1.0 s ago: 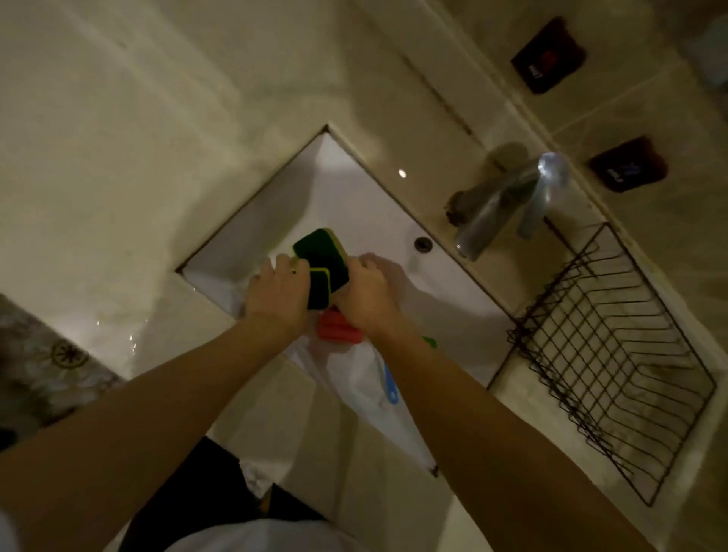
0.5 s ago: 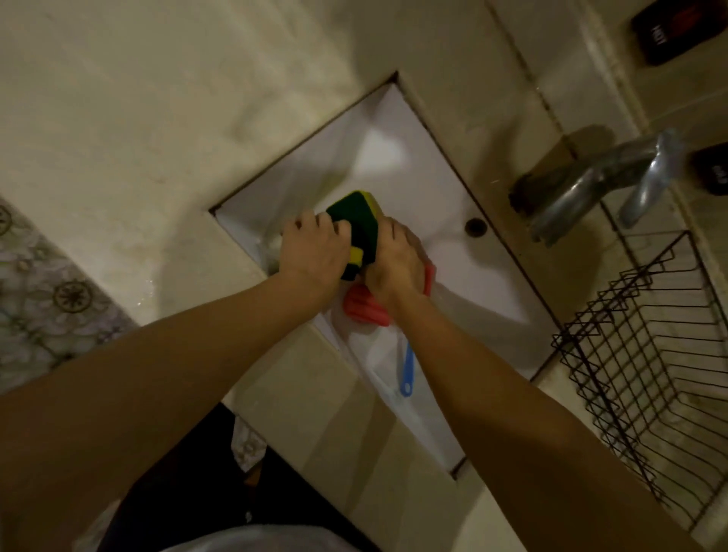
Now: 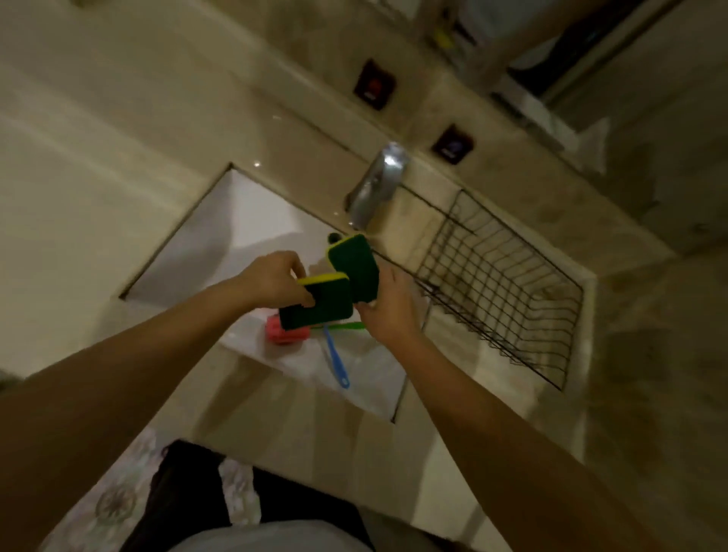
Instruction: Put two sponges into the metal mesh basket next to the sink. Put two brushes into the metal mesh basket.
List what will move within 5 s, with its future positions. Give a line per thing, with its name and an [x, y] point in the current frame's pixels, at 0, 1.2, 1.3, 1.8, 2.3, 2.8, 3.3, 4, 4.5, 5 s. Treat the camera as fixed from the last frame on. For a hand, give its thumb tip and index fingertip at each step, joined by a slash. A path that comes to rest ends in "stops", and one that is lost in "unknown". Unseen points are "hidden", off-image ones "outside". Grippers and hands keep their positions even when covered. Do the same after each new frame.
green and yellow sponge: [355, 265] [458, 249] [452, 247] [460, 252] stops
green and yellow sponge: [317, 300] [470, 273] [468, 275] [465, 276] [484, 246] [466, 238] [476, 243] stops
red sponge brush with green handle: [303, 329] [303, 329] [303, 329] [303, 329] [303, 329] [303, 329] [303, 329] [289, 336] [304, 318] [362, 295]
red sponge brush with blue handle: [328, 337] [328, 337] [328, 337] [328, 337] [328, 337] [328, 337] [328, 337] [328, 337] [339, 311] [370, 309]
left hand: [312, 301]/[300, 280] [461, 285]/[465, 258] [459, 286]/[464, 260] [459, 274]/[457, 253] [452, 239]/[444, 223] [430, 256]/[426, 233] [392, 256]/[381, 256] [338, 343]/[329, 340] [353, 339]/[354, 341] [395, 337]/[393, 340]
right hand: [356, 297]/[371, 269] [462, 267]/[465, 242] [463, 269]/[465, 238] [484, 272]/[480, 242] [483, 267]/[486, 240] [464, 253]/[470, 233] [470, 234]/[468, 229] [355, 323]/[345, 321] [369, 340]/[359, 342] [410, 347]/[406, 349]

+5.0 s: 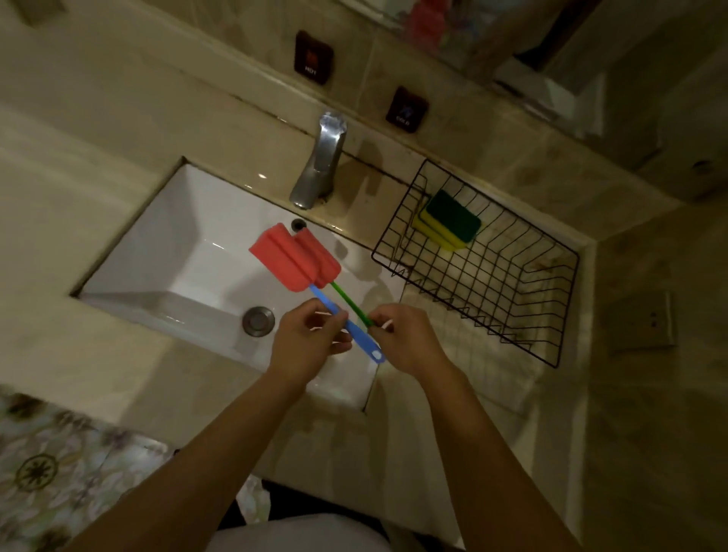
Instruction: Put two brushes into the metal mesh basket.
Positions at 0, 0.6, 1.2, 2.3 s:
red sponge brush with green handle: [331, 279] [444, 251] [446, 254] [441, 249]
red sponge brush with blue handle: [311, 286] [391, 275] [396, 271] [432, 274]
left hand: [343, 315]/[343, 319] [421, 305]/[422, 311] [423, 299]/[422, 306] [408, 268]/[412, 283]
right hand: [371, 327]/[366, 330] [483, 295]/[475, 280] [488, 262]/[481, 262] [442, 284]/[440, 279]

